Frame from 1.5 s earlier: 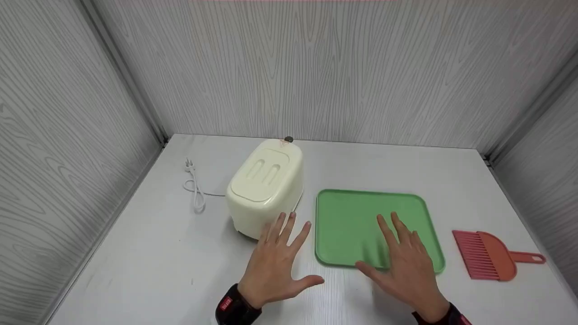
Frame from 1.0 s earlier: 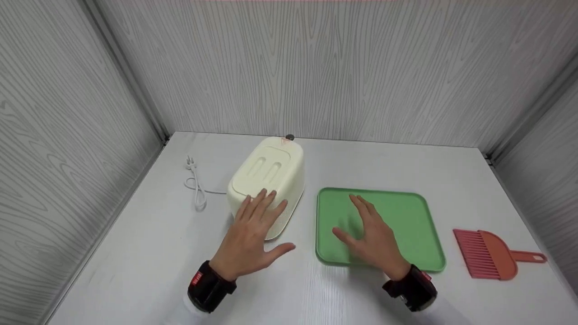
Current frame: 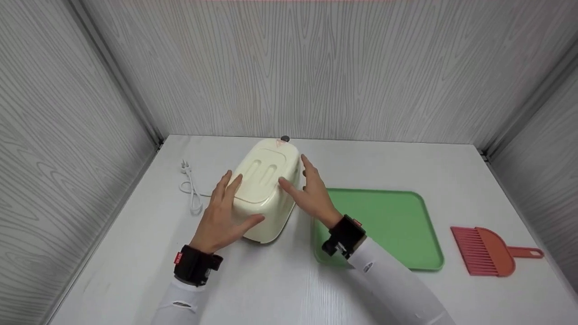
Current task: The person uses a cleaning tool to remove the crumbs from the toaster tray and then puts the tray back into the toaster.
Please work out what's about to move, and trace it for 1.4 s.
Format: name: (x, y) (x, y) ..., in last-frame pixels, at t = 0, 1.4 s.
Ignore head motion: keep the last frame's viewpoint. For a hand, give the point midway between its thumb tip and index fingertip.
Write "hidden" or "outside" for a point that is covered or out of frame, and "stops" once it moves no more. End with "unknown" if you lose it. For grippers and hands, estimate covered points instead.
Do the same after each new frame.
right hand: (288, 163) (277, 155)

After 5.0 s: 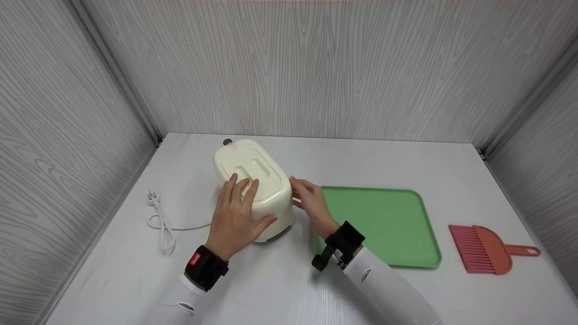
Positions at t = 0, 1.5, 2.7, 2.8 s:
right hand: (285, 176) (279, 220) (279, 224) unknown

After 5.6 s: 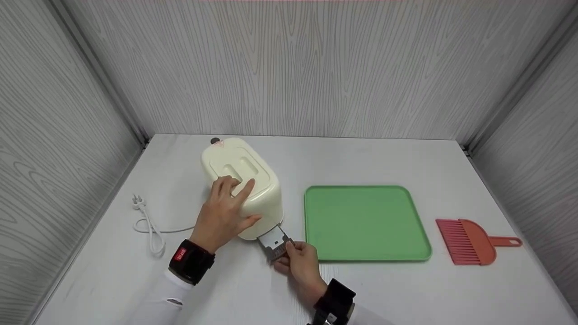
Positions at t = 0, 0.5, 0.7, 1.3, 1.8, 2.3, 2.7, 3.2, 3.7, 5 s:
metal crumb tray: (275, 242) (276, 243) (277, 244) (279, 247) (281, 250) (285, 254) (289, 257) (297, 255) (311, 250) (347, 235)
right hand: (282, 241) (285, 243) (287, 245) (290, 248) (295, 254) (304, 261) (310, 266) (322, 267) (338, 263) (372, 251)

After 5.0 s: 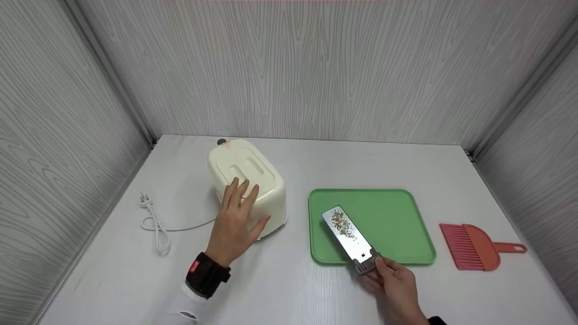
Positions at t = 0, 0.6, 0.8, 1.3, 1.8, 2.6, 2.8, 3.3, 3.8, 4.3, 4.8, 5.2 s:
metal crumb tray: (350, 237) (355, 229) (355, 226) (348, 218) (344, 215) (341, 218) (341, 219) (342, 225) (345, 221) stops
left hand: (261, 198) (305, 228) (313, 230) (328, 231) (341, 234) (336, 235) (335, 236) (334, 239) (334, 237) (334, 232) (329, 231) (326, 231)
right hand: (375, 254) (376, 248) (374, 245) (367, 238) (360, 236) (362, 235) (362, 232) (351, 237) (352, 234) (348, 232) (376, 224) (431, 216)

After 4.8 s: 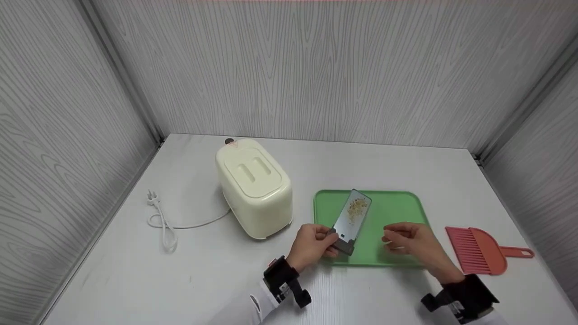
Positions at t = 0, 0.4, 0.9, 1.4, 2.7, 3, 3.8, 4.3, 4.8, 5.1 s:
red hand brush: (483, 251) (483, 251) (483, 251) (483, 251) (474, 242) (473, 239) (477, 229) (460, 217) (428, 214) (412, 213)
right hand: (381, 226) (438, 219) (483, 229) (497, 247) (494, 250) (488, 249) (496, 235) (478, 223) (444, 219) (427, 216)

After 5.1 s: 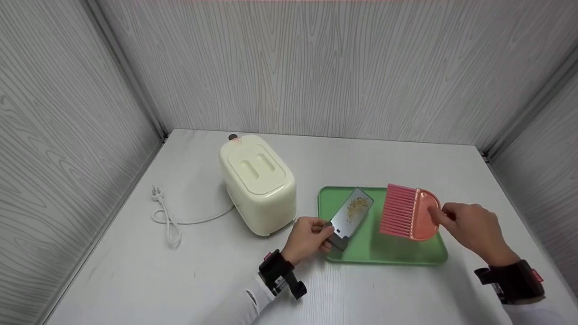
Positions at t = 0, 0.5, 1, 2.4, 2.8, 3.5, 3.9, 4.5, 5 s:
metal crumb tray: (350, 218) (346, 222) (341, 235) (345, 223) (346, 221) (342, 225) (344, 224) (345, 221) (345, 218)
red hand brush: (416, 214) (391, 212) (372, 207) (384, 204) (393, 201) (379, 198) (379, 197) (390, 197) (397, 194)
right hand: (431, 215) (407, 207) (386, 201) (401, 197) (410, 195) (397, 196) (396, 197) (407, 199) (416, 198)

